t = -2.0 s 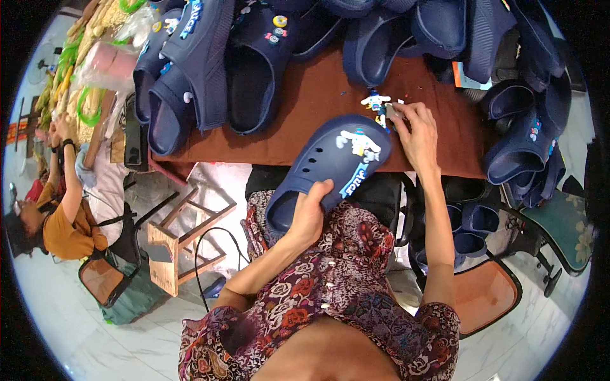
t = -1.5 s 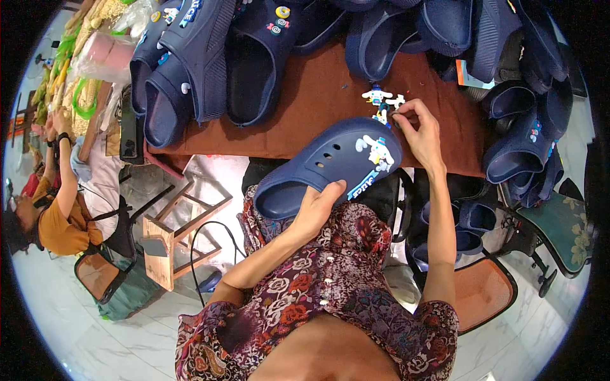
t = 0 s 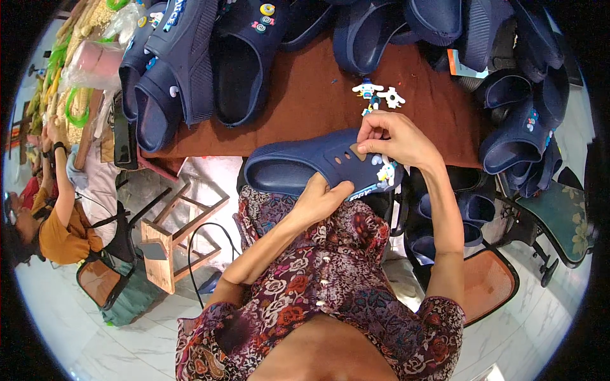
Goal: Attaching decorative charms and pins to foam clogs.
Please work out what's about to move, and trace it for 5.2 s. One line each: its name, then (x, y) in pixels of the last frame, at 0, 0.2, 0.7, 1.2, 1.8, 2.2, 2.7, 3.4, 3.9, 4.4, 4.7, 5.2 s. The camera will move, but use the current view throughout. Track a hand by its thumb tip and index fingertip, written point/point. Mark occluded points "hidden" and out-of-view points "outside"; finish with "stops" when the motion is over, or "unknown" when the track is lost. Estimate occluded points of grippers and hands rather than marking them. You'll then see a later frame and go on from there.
brown half-round charm: (358, 151) (357, 152) (350, 163) (344, 163) (348, 161) hidden hidden hidden (353, 163) (355, 165) stops
small teal charm: (390, 116) (390, 116) (390, 116) (391, 117) (392, 123) (347, 167) (348, 165) (345, 168) (342, 170) (341, 174) (340, 174) (348, 172)
left hand: (349, 184)/(356, 160) (348, 184)/(355, 160) (344, 190)/(347, 175) (339, 192)/(338, 176) (341, 190)/(338, 176) (348, 189)/(345, 169) (348, 182)/(348, 172) (342, 175)/(345, 173) (348, 175)/(347, 163) (346, 178)/(345, 166) (344, 177)/(343, 166) (345, 182)/(344, 169)
right hand: (360, 149)/(365, 142) (358, 150)/(365, 142) (384, 135)/(383, 130) (395, 124)/(397, 115) (397, 126)/(398, 119) (354, 168)/(354, 161) (355, 166)/(356, 160) (354, 171)/(356, 166) (357, 180)/(353, 168) (358, 179)/(355, 166) (356, 179)/(355, 168) (362, 179)/(361, 163)

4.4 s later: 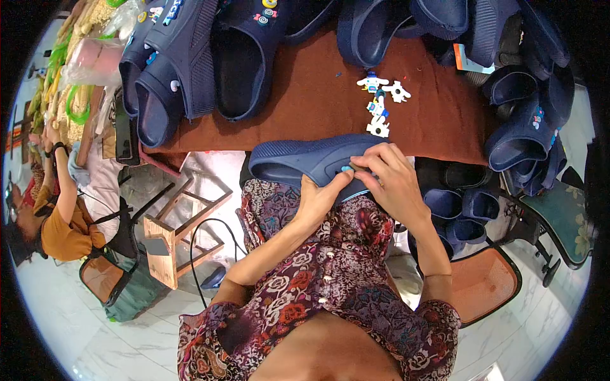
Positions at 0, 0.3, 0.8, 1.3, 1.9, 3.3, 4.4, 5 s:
small teal charm: (345, 169) (344, 169) (352, 167) (348, 168) (355, 164) hidden (357, 171) (361, 162)
left hand: (350, 173)/(349, 161) (348, 172)/(347, 161) (349, 177)/(348, 164) (343, 171)/(345, 162) (336, 180)/(342, 160) (351, 177)/(347, 161) (350, 174)/(346, 160) (338, 165)/(344, 160)
right hand: (362, 174)/(360, 161) (360, 174)/(359, 163) (366, 174)/(365, 158) (363, 174)/(364, 157) (387, 103)/(384, 91) (355, 171)/(356, 164) (381, 158)/(381, 148) (367, 174)/(366, 157)

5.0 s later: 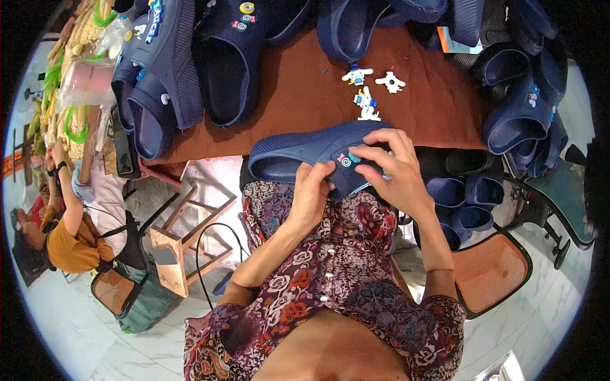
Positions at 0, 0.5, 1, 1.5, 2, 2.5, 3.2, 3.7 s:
navy foam clog with Alice charm: (326, 155) (328, 155) (333, 153) (338, 135) (359, 130) (396, 131) (553, 128) (552, 119)
brown half-round charm: hidden hidden (351, 143) (323, 122) (333, 115) (372, 113) hidden hidden
small teal charm: (355, 156) (348, 153) (341, 149) (314, 131) (322, 125) (360, 123) hidden hidden
small pink swirl candy charm: (344, 160) (344, 162) (331, 153) (305, 139) (313, 135) (348, 133) hidden hidden
left hand: (332, 161)/(338, 156) (333, 159)/(339, 168) (323, 151)/(332, 150) (302, 141)/(315, 131) (306, 138)/(324, 124) (335, 136)/(359, 127) (313, 147)/(315, 138) (300, 140)/(306, 130)
right hand: (362, 168)/(359, 151) (348, 169)/(349, 156) (417, 136)/(417, 128) (394, 155)/(398, 141) (329, 201)/(346, 159) (327, 191)/(353, 155) (546, 161)/(553, 159) (558, 141)/(559, 142)

